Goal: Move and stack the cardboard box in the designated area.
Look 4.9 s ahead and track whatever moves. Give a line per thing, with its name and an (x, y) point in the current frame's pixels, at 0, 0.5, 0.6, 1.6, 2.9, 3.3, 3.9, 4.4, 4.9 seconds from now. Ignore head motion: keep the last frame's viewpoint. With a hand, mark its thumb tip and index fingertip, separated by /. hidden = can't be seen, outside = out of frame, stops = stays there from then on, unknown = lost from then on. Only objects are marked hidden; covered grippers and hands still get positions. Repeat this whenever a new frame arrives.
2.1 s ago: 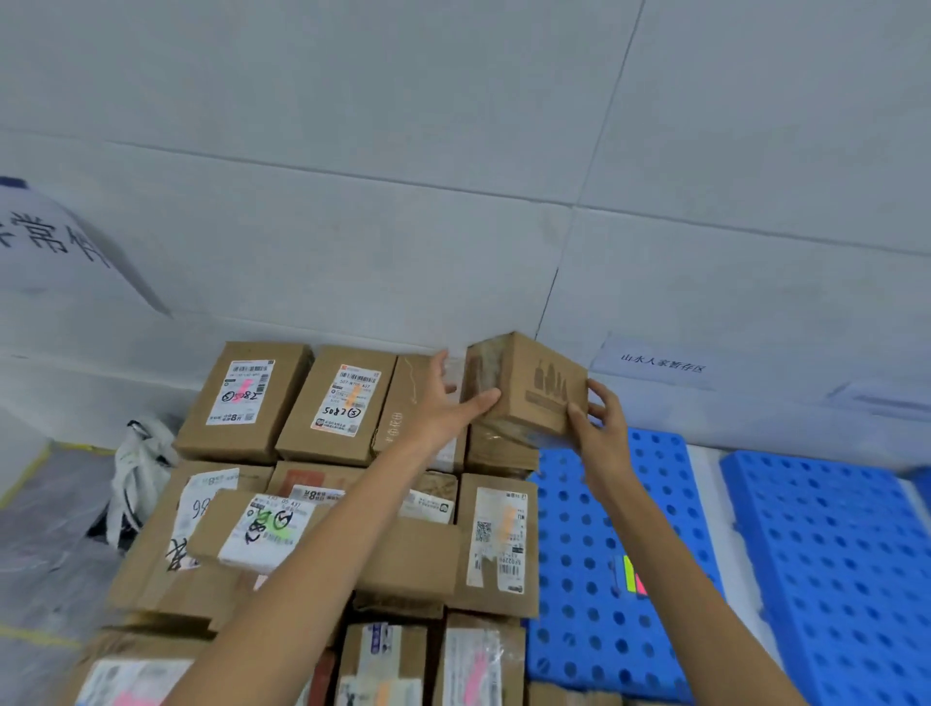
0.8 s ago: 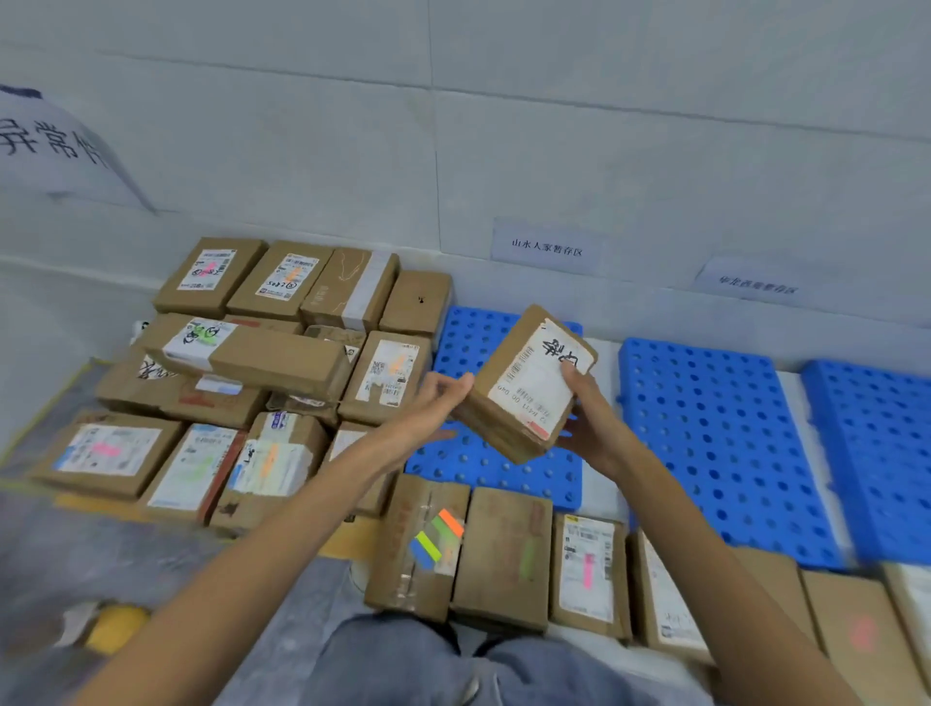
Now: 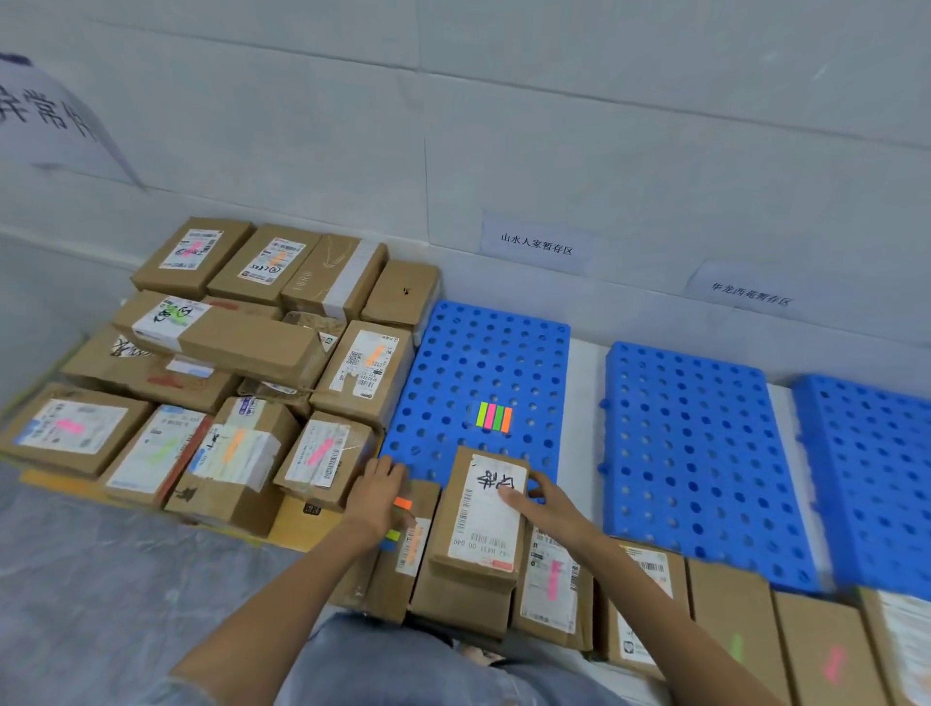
small cardboard box with handwritten label: (483, 515) (483, 518) (483, 518) (483, 518) (483, 518) (483, 518) (483, 518) (480, 517) (486, 465)
sticky tab sheet without pink tabs: (396, 523) (390, 482) (401, 450) (506, 420) (492, 436) (493, 444) (416, 450) (407, 523) (416, 534)
green sticky tab: hidden hidden hidden hidden (513, 447) (510, 453) (509, 505) (497, 499) (498, 458)
left hand: (408, 520)/(405, 475) (407, 457)/(403, 460) (406, 422)/(406, 427) (486, 431)/(489, 400) (511, 435)/(521, 431) (512, 422)/(521, 425) (428, 434)/(422, 441) (411, 511)/(404, 492) (445, 444)/(457, 414)
right hand: (500, 490)/(512, 475) (538, 447)/(532, 448) (537, 436)/(530, 432) (521, 410)/(540, 380) (525, 423)/(513, 413) (521, 428)/(520, 432) (511, 482)/(511, 490) (481, 507)/(513, 450) (508, 437)/(533, 402)

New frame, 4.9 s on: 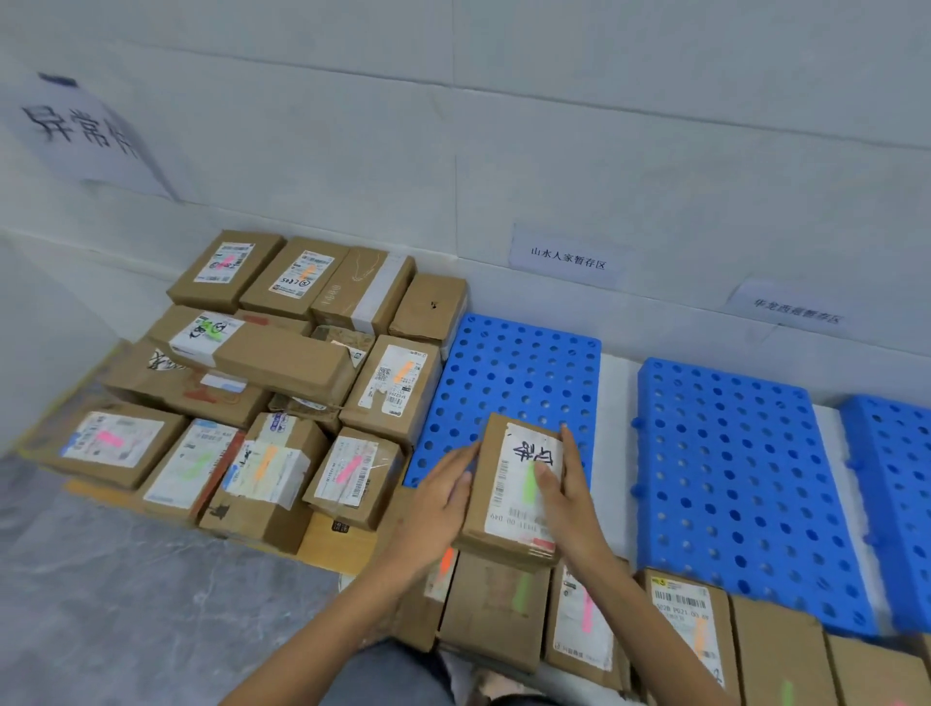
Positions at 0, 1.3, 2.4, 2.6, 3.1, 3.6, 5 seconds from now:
small cardboard box with handwritten label: (516, 491) (280, 253) stops
sticky tab sheet without pink tabs: (445, 562) hidden (425, 528) (434, 506) (465, 449) (451, 475) (429, 542)
green sticky tab: (529, 485) (284, 244) stops
left hand: (474, 468)/(486, 437) (257, 234)/(255, 220) (394, 463)/(413, 463) (397, 464)/(414, 466) (450, 447)/(436, 418) (446, 476)/(442, 458) (499, 430)/(493, 422)
right hand: (539, 461)/(564, 424) (299, 267)/(311, 249) (443, 531)/(445, 489) (452, 507)/(452, 495) (481, 430)/(478, 431) (539, 439)/(527, 443) (534, 434)/(528, 436)

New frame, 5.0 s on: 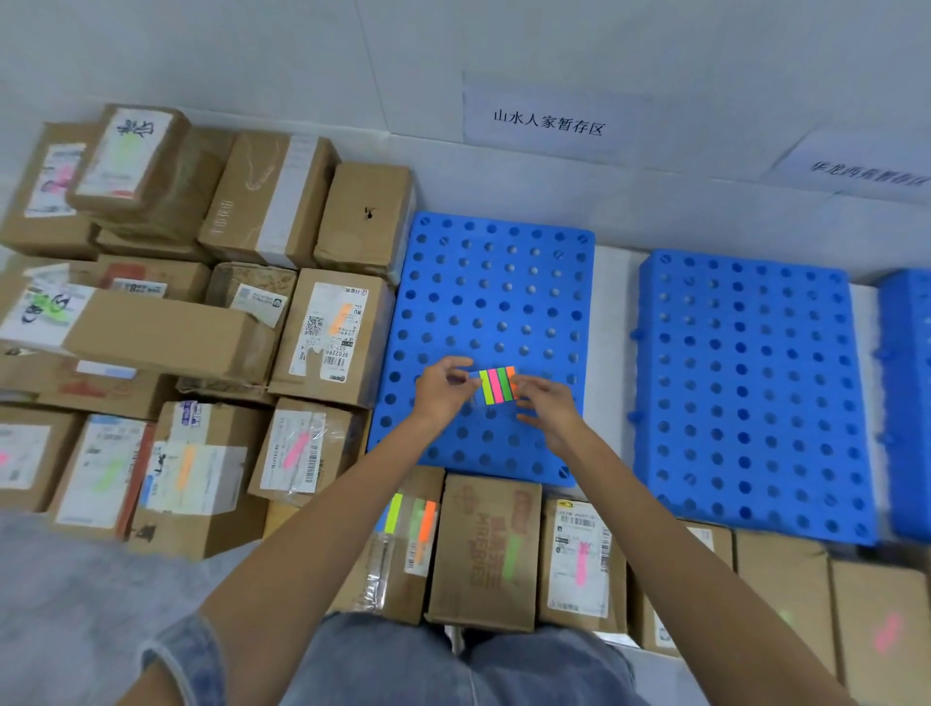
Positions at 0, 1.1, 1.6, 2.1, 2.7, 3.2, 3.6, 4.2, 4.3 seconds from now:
five-colour sticky tab sheet: (495, 386) (487, 480) (473, 510) (332, 398) (149, 220) (176, 224) (179, 239) (346, 361) (372, 377)
pink sticky tab: hidden hidden hidden (336, 430) (283, 182) (305, 200) (278, 199) stops
left hand: (476, 380)/(468, 368) (473, 483)/(484, 454) (466, 482)/(471, 484) (306, 385)/(293, 379) (130, 187)/(121, 171) (163, 198)/(152, 181) (162, 207)/(151, 192) (329, 342)/(345, 334) (355, 357)/(371, 351)
right hand: (518, 382)/(511, 380) (498, 485)/(494, 452) (468, 512)/(473, 498) (331, 470)/(323, 478) (259, 173)/(259, 178) (271, 205)/(285, 185) (261, 178)/(265, 194) (375, 350)/(352, 320) (408, 370)/(390, 333)

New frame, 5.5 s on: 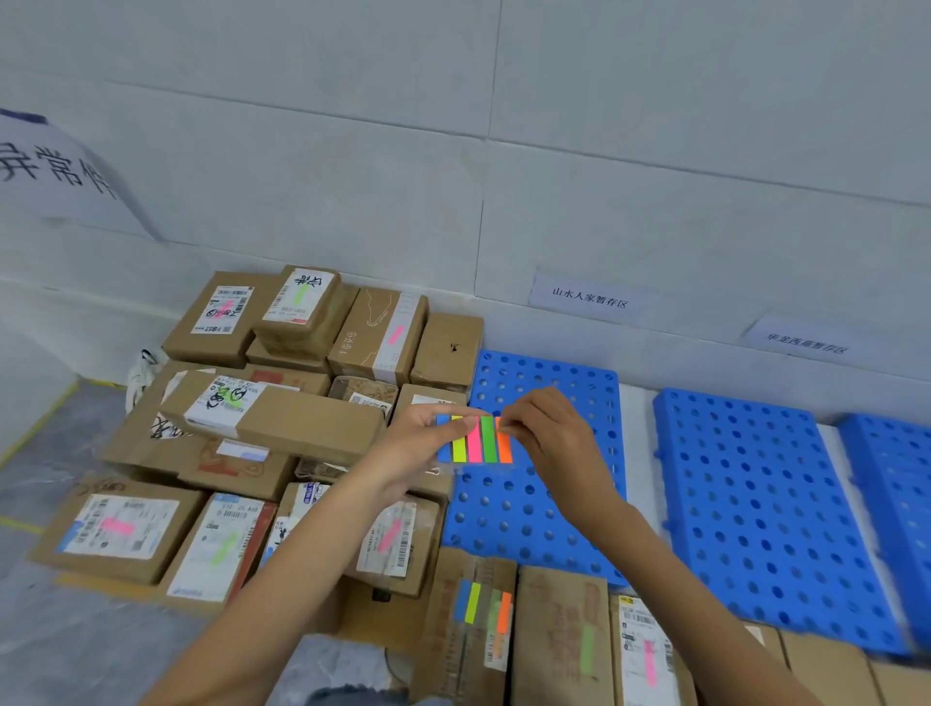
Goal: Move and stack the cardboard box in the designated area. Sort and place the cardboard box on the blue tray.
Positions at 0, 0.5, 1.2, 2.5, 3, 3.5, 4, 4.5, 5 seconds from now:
five-colour sticky tab sheet: (476, 440) (465, 438) (438, 409) (390, 380) (386, 388) (399, 390) (543, 475) (659, 542) (650, 545)
orange sticky tab: hidden hidden (462, 400) (466, 362) (459, 360) stops
left hand: (478, 420)/(488, 414) (464, 419)/(477, 413) (430, 386)/(440, 379) (378, 351)/(387, 345) (373, 363)/(382, 355) (388, 367)/(396, 358) (531, 467)/(533, 464) (462, 602)/(480, 551) (466, 577)/(474, 583)
right hand: (506, 420)/(506, 423) (501, 419)/(497, 414) (468, 396)/(466, 399) (458, 361)/(468, 353) (460, 360)/(469, 360) (479, 356)/(474, 367) (572, 462)/(568, 473) (677, 510)/(675, 526) (704, 535)/(690, 541)

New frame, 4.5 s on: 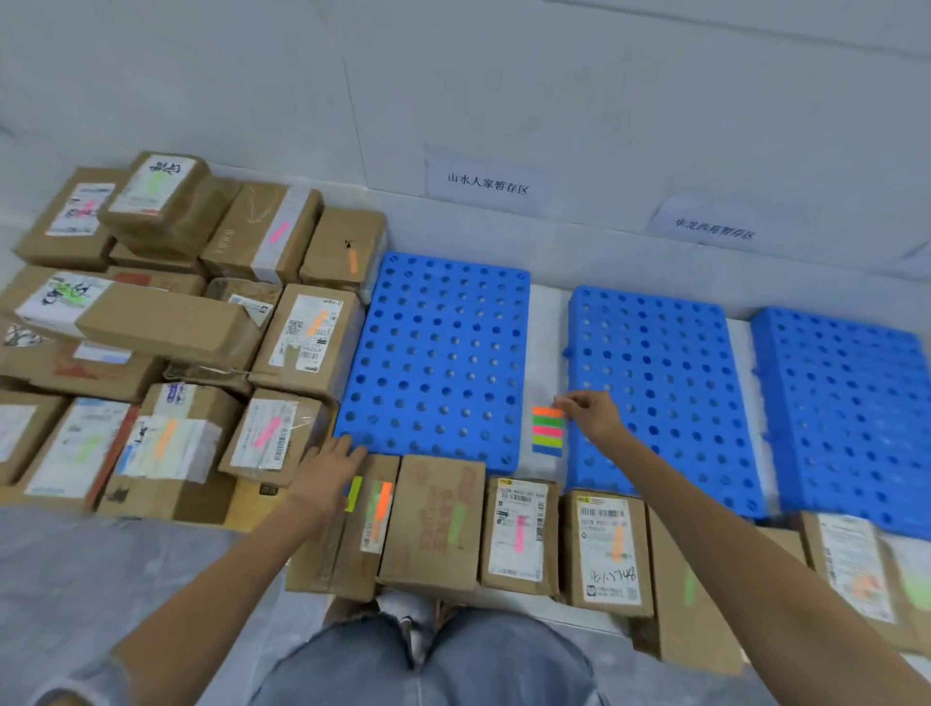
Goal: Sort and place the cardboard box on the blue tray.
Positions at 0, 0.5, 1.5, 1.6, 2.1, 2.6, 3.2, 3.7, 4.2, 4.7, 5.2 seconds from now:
sticky tab sheet without pink tabs: (365, 496) (367, 488) (468, 406) (498, 411) (544, 431) stops
red-printed cardboard box with green tab: (433, 523) (433, 523) (433, 523) (433, 523) (433, 523) (437, 523) (413, 409) (409, 325) (408, 250) stops
left hand: (341, 490)/(363, 445) (346, 468)/(350, 472) (464, 412)/(467, 414) (490, 416)/(495, 419) (373, 443)/(383, 442) (395, 524)/(403, 511) (360, 419)/(362, 378) (393, 356)/(395, 308) (392, 270)/(400, 240) (333, 259)/(344, 230) (315, 292)/(330, 273)
right hand: (557, 397)/(555, 412) (582, 420)/(571, 426) (506, 421)/(500, 427) (511, 417)/(509, 428) (564, 414)/(574, 405) (481, 526)/(467, 513) (448, 438)/(457, 401) (415, 335)/(424, 328) (414, 233)/(416, 263) (287, 297)/(284, 303) (357, 331)/(347, 341)

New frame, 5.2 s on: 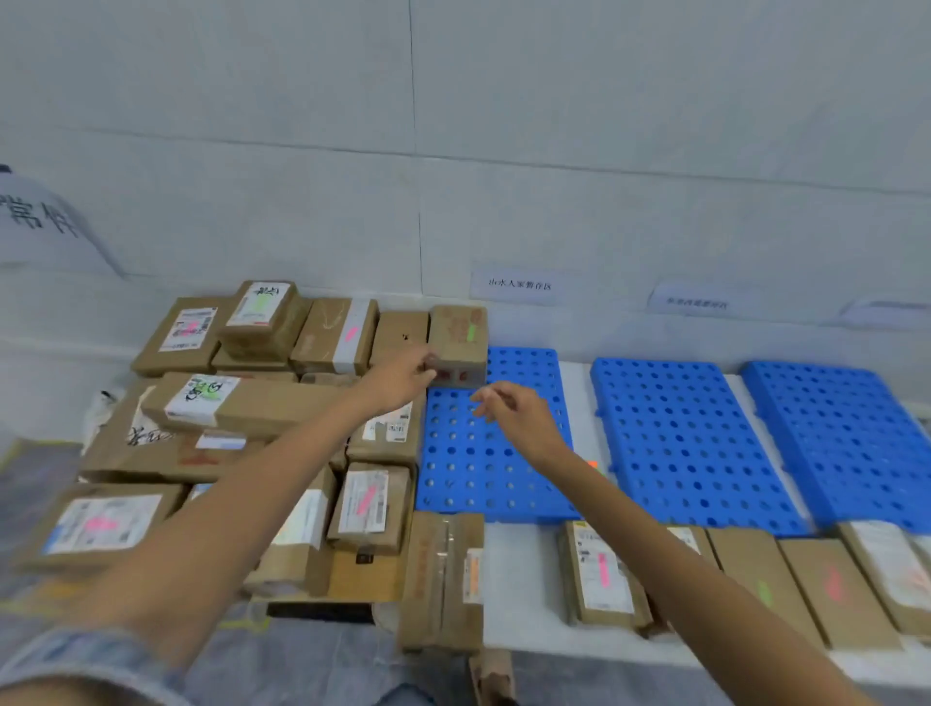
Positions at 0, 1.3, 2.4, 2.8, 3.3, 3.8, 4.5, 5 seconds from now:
clear-taped cardboard box with small label and orange tab: (442, 581) (598, 456) (633, 369) stops
small cardboard box with white label and pink tab: (602, 574) (602, 574) (602, 574) (602, 574) (596, 588) (590, 570) (821, 446) (838, 439)
left hand: (433, 370)/(437, 358) (585, 488)/(570, 457) (628, 391)/(619, 375) (625, 381)/(590, 366) (612, 593)/(585, 569) (585, 578)/(574, 557) (869, 449)/(850, 411) (883, 447)/(854, 414)
right hand: (484, 391)/(472, 401) (650, 494)/(649, 477) (665, 387)/(663, 388) (693, 387)/(689, 391) (631, 601)/(614, 569) (643, 563)/(627, 528) (892, 461)/(885, 425) (901, 453)/(891, 419)

